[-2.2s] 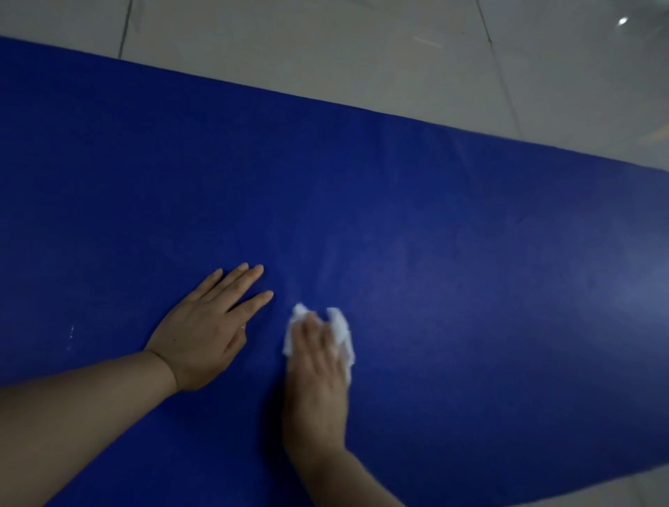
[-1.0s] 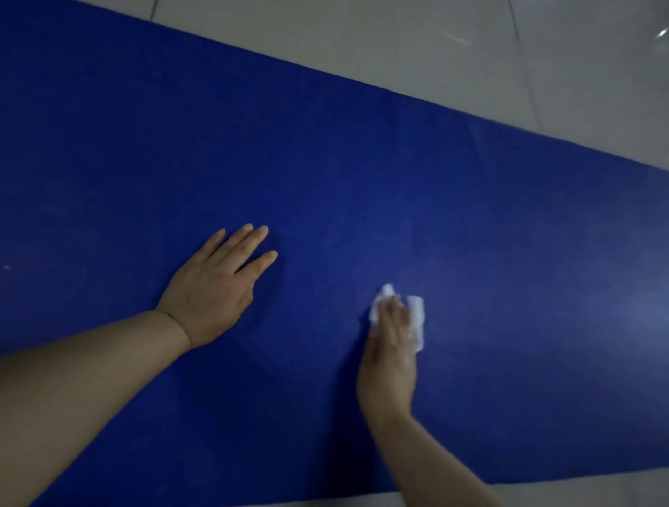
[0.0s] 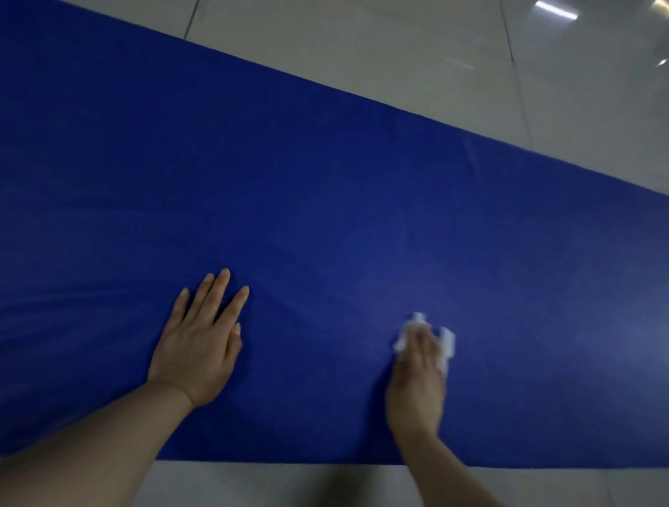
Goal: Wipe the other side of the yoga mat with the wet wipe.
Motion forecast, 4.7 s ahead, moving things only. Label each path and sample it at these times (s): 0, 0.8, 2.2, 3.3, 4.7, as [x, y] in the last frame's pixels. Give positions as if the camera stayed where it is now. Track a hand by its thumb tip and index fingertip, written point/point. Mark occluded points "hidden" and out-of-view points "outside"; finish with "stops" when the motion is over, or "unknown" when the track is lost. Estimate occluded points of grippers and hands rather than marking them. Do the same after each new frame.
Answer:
white wet wipe: [426, 339] [434, 368] [449, 373] [268, 407] [251, 386]
left hand: [236, 323]/[236, 287] [236, 321]/[237, 286] [237, 347]/[236, 309] [224, 339]/[230, 308] [222, 335]/[228, 305]
right hand: [413, 354]/[411, 327] [420, 391]/[415, 353] [438, 383]/[450, 348] [259, 468]/[250, 419] [208, 448]/[216, 400]

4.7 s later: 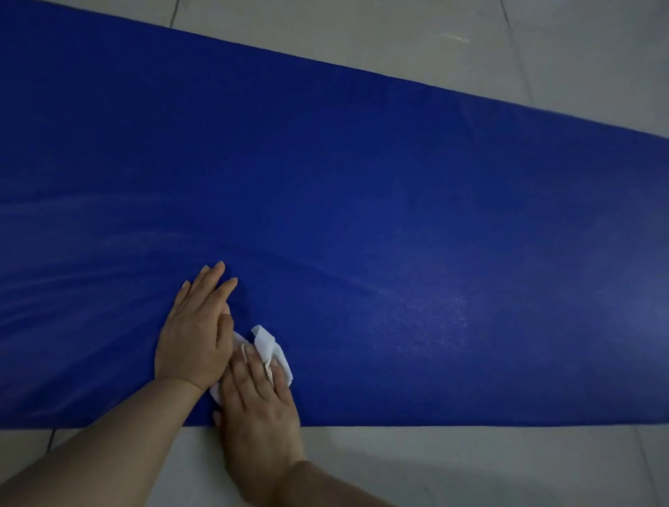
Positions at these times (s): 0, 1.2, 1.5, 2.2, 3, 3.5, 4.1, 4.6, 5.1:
white wet wipe: [257, 355] [354, 348] [420, 297] [434, 100] [434, 98] [435, 94] [448, 87] [457, 92] [532, 112]
left hand: [223, 304]/[229, 279] [301, 275]/[310, 257] [389, 219]/[400, 194] [418, 171]/[403, 162] [406, 132]/[403, 105] [411, 137]/[394, 133] stops
right hand: [217, 414]/[224, 371] [332, 387]/[319, 350] [405, 325]/[399, 312] [418, 114]/[422, 92] [421, 110]/[419, 97] [422, 111]/[425, 86] [443, 101]/[445, 77] [435, 100]/[437, 79] [541, 126]/[544, 100]

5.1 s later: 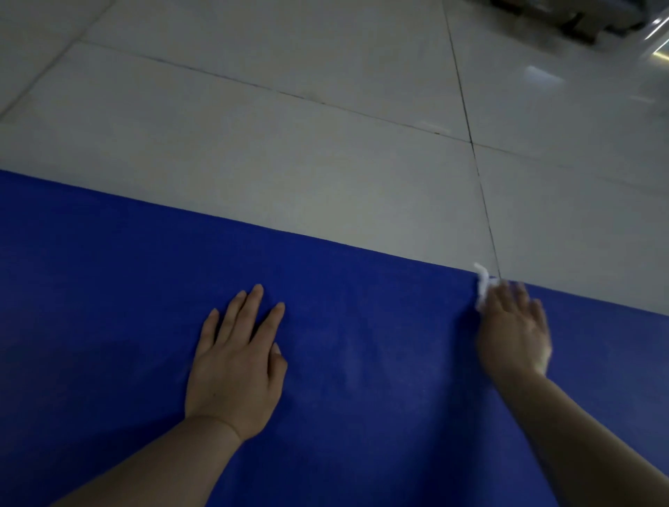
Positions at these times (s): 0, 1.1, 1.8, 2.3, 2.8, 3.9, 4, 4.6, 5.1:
white wet wipe: [487, 290] [318, 269] [453, 291] [362, 266] [476, 295] [356, 329] [427, 342] [381, 368] [320, 374]
left hand: [272, 343]/[272, 311] [271, 345]/[270, 314] [271, 342]/[271, 313] [272, 343]/[271, 310] [270, 342]/[271, 309] [271, 341]/[279, 305] [268, 366]/[277, 329] [256, 396]/[271, 344] [260, 393]/[273, 344]
right hand: [499, 315]/[504, 275] [334, 277]/[330, 238] [399, 275]/[395, 261] [374, 283]/[387, 247] [491, 327]/[495, 276] [369, 340]/[365, 299] [443, 361]/[444, 319] [389, 379]/[388, 345] [326, 384]/[328, 345]

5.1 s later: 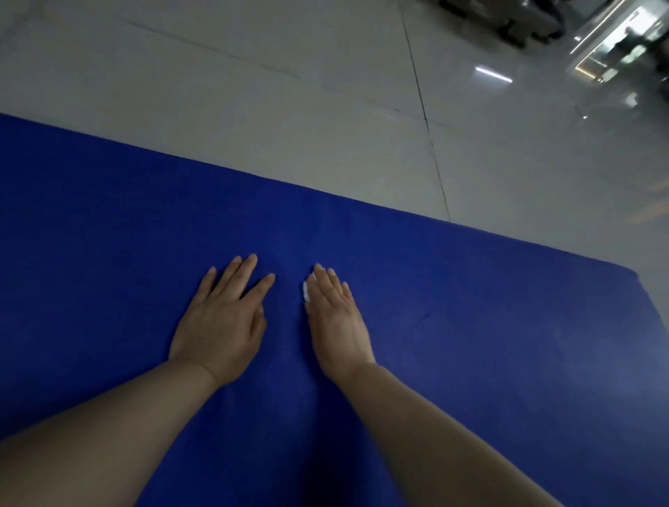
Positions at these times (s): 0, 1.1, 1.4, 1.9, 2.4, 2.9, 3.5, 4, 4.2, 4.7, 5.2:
white wet wipe: [308, 291] [460, 329] [266, 311] [275, 334] [348, 309] [444, 361] [432, 386] [462, 414] [379, 415] [483, 433] [368, 430]
left hand: [260, 301]/[268, 264] [243, 351]/[257, 321] [234, 340]/[251, 319] [236, 341]/[258, 339] [237, 358]/[256, 347] stops
right hand: [314, 297]/[314, 268] [463, 327]/[471, 320] [279, 325]/[270, 296] [287, 357]/[283, 314] [352, 324]/[360, 291] [442, 370]/[454, 349] [434, 404]/[449, 372] [463, 427]/[473, 395] [390, 449]/[390, 402] [481, 463]/[497, 415] [388, 474]/[369, 423]

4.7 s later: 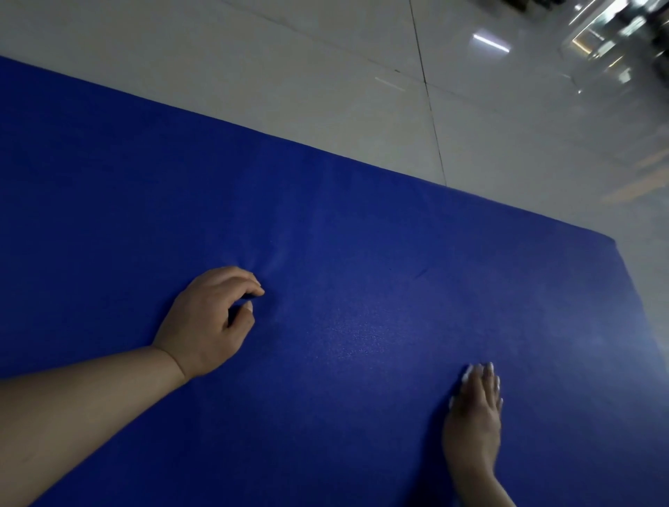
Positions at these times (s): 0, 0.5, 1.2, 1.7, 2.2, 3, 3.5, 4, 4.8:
white wet wipe: [470, 375] [368, 372] [445, 400] [348, 422] outside [410, 464] outside outside [312, 490]
left hand: [252, 300]/[262, 295] [252, 301]/[262, 296] [254, 325]/[268, 310] [254, 423]/[271, 390] [270, 427]/[267, 384] stops
right hand: [467, 401]/[483, 360] [386, 407]/[368, 367] [460, 441]/[454, 394] [374, 473]/[352, 413] outside/[265, 486] outside/[411, 459] outside outside outside/[322, 464]

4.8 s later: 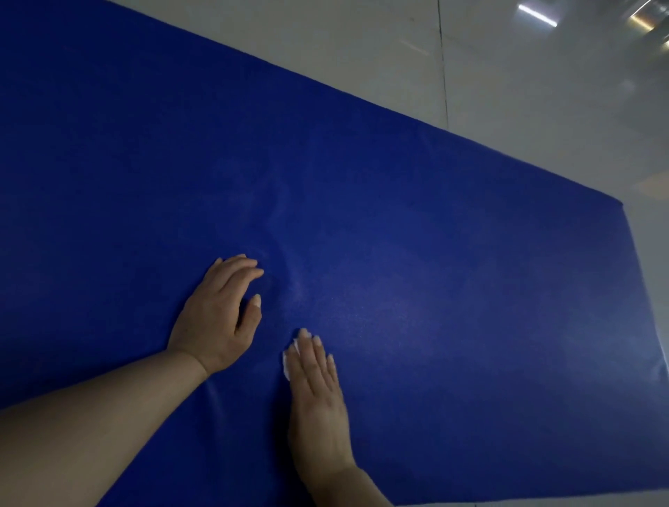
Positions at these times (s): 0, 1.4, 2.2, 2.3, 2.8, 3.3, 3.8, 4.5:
white wet wipe: [290, 361] [424, 382] [430, 386] [432, 387] [487, 372] [458, 305] [499, 220] [481, 152]
left hand: [258, 294]/[257, 274] [259, 293]/[257, 269] [259, 297]/[260, 270] [269, 297]/[268, 270] [325, 297]/[325, 309] [394, 287]/[408, 281] [449, 192]/[448, 165] [443, 182]/[426, 170]
right hand: [306, 391]/[300, 340] [436, 420]/[431, 368] [439, 420]/[442, 362] [446, 419]/[441, 359] [514, 396]/[481, 348] [480, 330]/[458, 286] [507, 238]/[501, 205] [494, 171]/[489, 134]

